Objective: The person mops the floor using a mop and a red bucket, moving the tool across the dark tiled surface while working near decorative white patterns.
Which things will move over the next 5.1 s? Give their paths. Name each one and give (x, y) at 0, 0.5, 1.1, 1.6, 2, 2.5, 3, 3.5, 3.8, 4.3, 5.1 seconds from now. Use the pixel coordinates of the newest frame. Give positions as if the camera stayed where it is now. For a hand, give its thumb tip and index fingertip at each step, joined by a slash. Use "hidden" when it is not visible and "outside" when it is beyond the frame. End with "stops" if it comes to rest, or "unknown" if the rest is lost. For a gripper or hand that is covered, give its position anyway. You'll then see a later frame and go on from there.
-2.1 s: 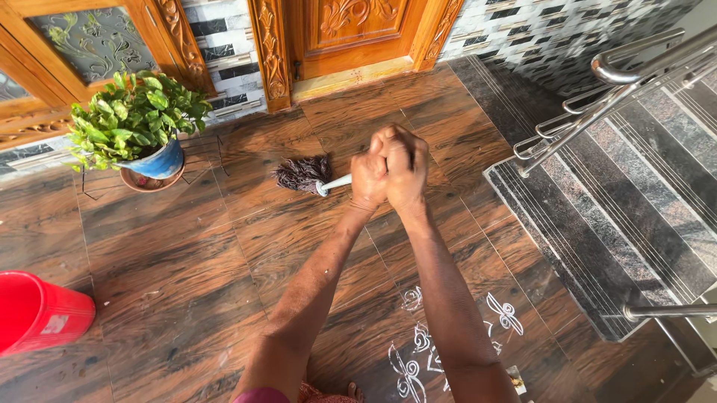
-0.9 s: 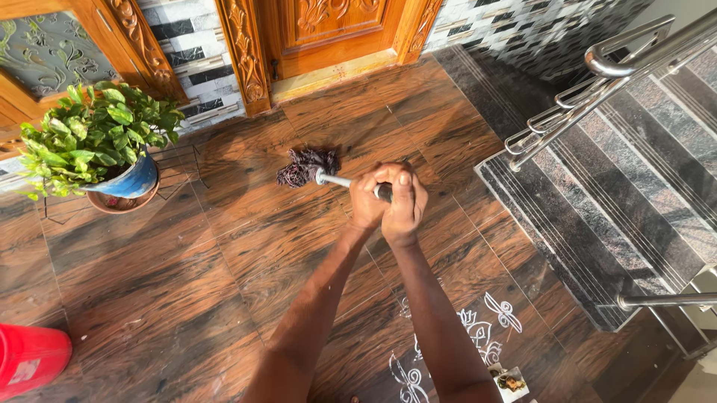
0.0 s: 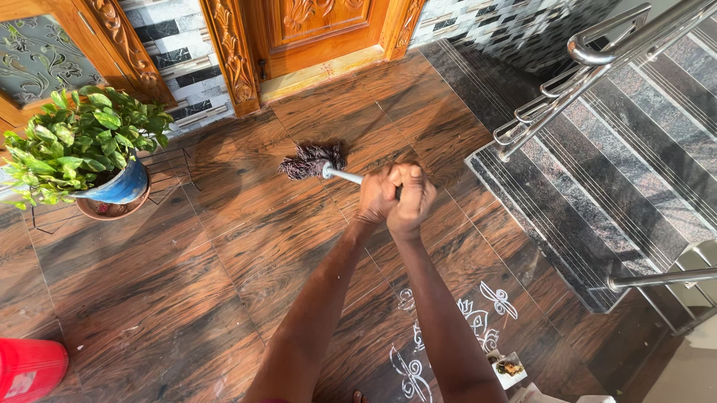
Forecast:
string mop with white handle: (341, 175) (349, 172) (356, 170) (374, 193) (363, 168) (370, 200) (375, 171) (393, 195) (389, 172) (387, 189) (346, 171)
left hand: (406, 185)/(399, 180) (415, 195)/(407, 197) (405, 199)/(402, 197) (443, 183)/(429, 163) (400, 182)/(397, 187) (437, 205)/(422, 206) (423, 197)/(416, 203) (458, 221)/(456, 201) (431, 215)/(427, 211) (444, 221)/(439, 212) (417, 145)/(412, 134)
right hand: (420, 170)/(399, 192) (412, 188)/(400, 201) (413, 196)/(395, 207) (465, 157)/(439, 176) (405, 187)/(389, 198) (452, 183)/(428, 197) (422, 198)/(407, 210) (487, 203)/(459, 211) (433, 205)/(418, 217) (461, 215)/(435, 222) (395, 118)/(396, 113)

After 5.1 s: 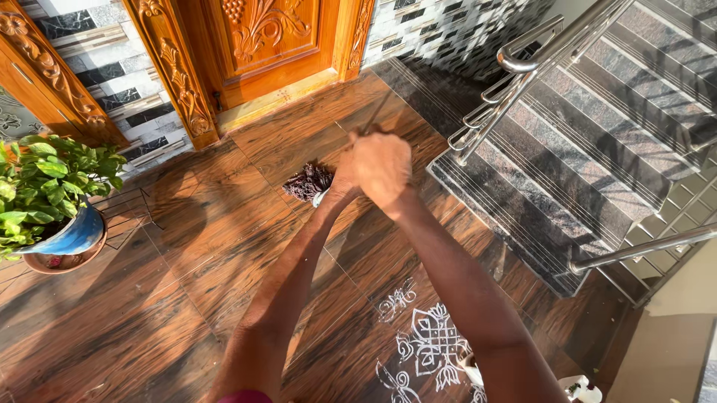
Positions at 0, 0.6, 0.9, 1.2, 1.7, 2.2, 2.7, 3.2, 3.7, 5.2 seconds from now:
string mop with white handle: (316, 194) (330, 190) (336, 179) (337, 164) (329, 150) (307, 116) (290, 104) (276, 111) (260, 100) (360, 141)
left hand: (382, 159)/(376, 149) (387, 171)/(384, 156) (406, 191)/(382, 167) (390, 179)/(386, 171) (376, 168)/(369, 165) (362, 138)/(355, 133) (333, 121)/(329, 123) (346, 131)/(341, 123) (328, 124)/(322, 120) (448, 175)/(443, 172)
right hand: (358, 138)/(358, 133) (379, 186)/(390, 193) (375, 178)/(389, 190) (378, 174)/(383, 183) (366, 161)/(372, 173) (344, 112)/(351, 127) (313, 104)/(320, 114) (331, 118)/(338, 127) (314, 125)/(318, 129) (444, 167)/(444, 171)

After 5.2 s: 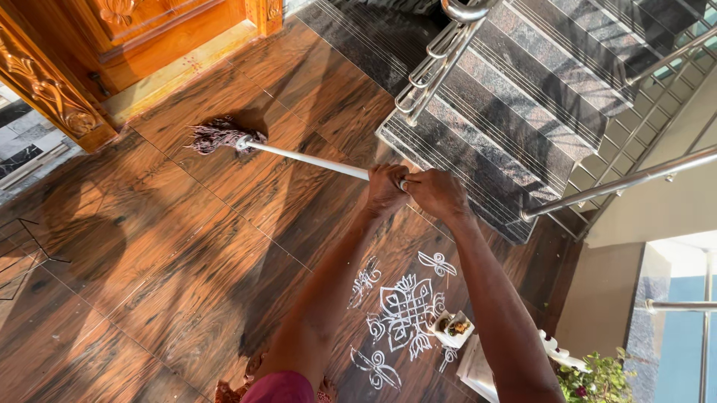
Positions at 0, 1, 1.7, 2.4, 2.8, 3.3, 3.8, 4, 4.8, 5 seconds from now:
string mop with white handle: (300, 158) (300, 182) (250, 172) (199, 174) (248, 192) (351, 214) (357, 218) (328, 193) (309, 174) (294, 162)
left hand: (409, 185)/(404, 182) (401, 183)/(394, 175) (344, 183)/(344, 171) (306, 185)/(300, 178) (357, 206)/(355, 199) (472, 245)/(465, 245) (436, 220)/(426, 219) (402, 205)/(392, 198) (378, 139)/(371, 139) (345, 123)/(349, 132)
right hand: (406, 184)/(406, 186) (381, 181)/(393, 186) (333, 190)/(345, 198) (290, 196)/(293, 190) (353, 217)/(349, 208) (474, 252)/(472, 249) (449, 225)/(465, 234) (398, 205)/(411, 207) (384, 126)/(367, 142) (344, 124)/(336, 127)

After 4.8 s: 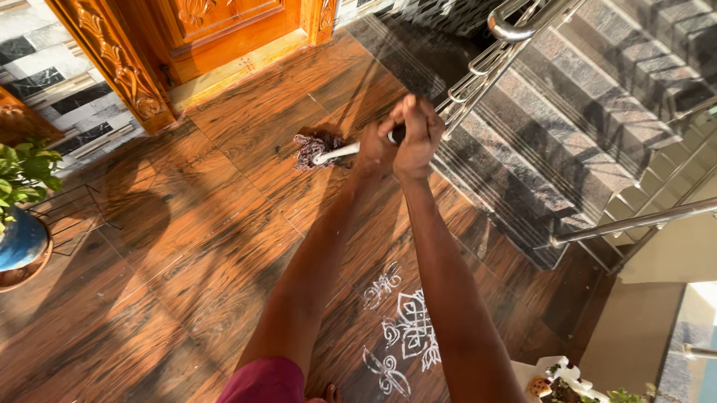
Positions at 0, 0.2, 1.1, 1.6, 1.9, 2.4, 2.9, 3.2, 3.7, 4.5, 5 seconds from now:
string mop with white handle: (338, 153) (326, 144) (327, 175) (307, 167) (301, 146) (297, 117) (284, 150) (283, 157) (288, 201) (318, 211) (373, 241)
left hand: (402, 133)/(395, 132) (373, 116)/(376, 126) (350, 122)/(338, 105) (361, 162)/(354, 147) (351, 144)/(341, 137) (336, 143)/(329, 135) (338, 168)/(334, 161) (346, 192)/(349, 183) (373, 194)/(367, 182) (413, 240)/(399, 228) (472, 281)/(461, 267)
right hand: (408, 106)/(392, 121) (373, 106)/(367, 110) (339, 81)/(335, 108) (349, 128)/(349, 153) (342, 103)/(341, 129) (326, 110)/(329, 128) (338, 147)/(336, 165) (343, 186)/(340, 199) (398, 188)/(380, 199) (435, 226)/(419, 237) (522, 287)/(502, 296)

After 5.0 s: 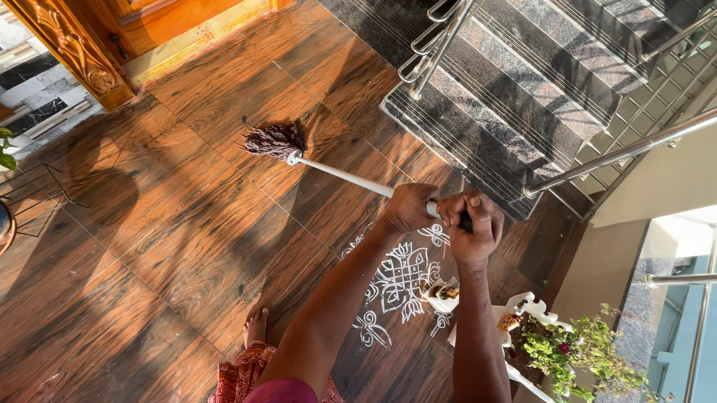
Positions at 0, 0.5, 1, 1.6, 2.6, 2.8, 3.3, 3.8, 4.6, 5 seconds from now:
string mop with white handle: (343, 176) (356, 190) (278, 202) (208, 236) (438, 280) (440, 255) (419, 150) (404, 141) (474, 176) (522, 225)
left hand: (441, 216)/(431, 203) (431, 215)/(430, 209) (382, 209)/(382, 194) (323, 232)/(312, 229) (491, 354)/(489, 341) (486, 333)/(476, 314) (451, 216)/(445, 204) (422, 200)/(410, 196) (519, 254)/(505, 246) (539, 308)/(531, 296)
right hand: (476, 202)/(459, 213) (507, 205)/(485, 215) (467, 186)/(439, 190) (377, 222)/(360, 231) outside (533, 391)/(500, 376) (463, 208)/(445, 206) (419, 192)/(402, 192) (574, 255)/(548, 259) (616, 334)/(586, 326)

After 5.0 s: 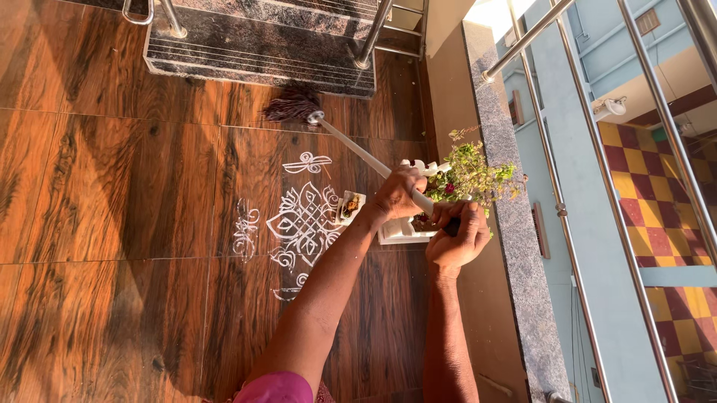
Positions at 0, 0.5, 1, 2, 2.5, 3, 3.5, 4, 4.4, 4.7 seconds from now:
string mop with white handle: (356, 149) (346, 206) (269, 241) (215, 218) (297, 245) (354, 229) (359, 333) (338, 362) outside outside
left hand: (426, 200)/(413, 196) (448, 220)/(441, 220) (363, 247)/(356, 252) (296, 242)/(280, 253) (407, 288)/(383, 287) (416, 271)/(403, 270) (444, 356)/(435, 357) (411, 382)/(398, 382) outside outside
right hand: (477, 208)/(454, 216) (544, 221)/(522, 227) (426, 274)/(397, 277) (296, 300)/(288, 317) (451, 361)/(429, 370) (466, 341)/(436, 340) outside outside outside outside

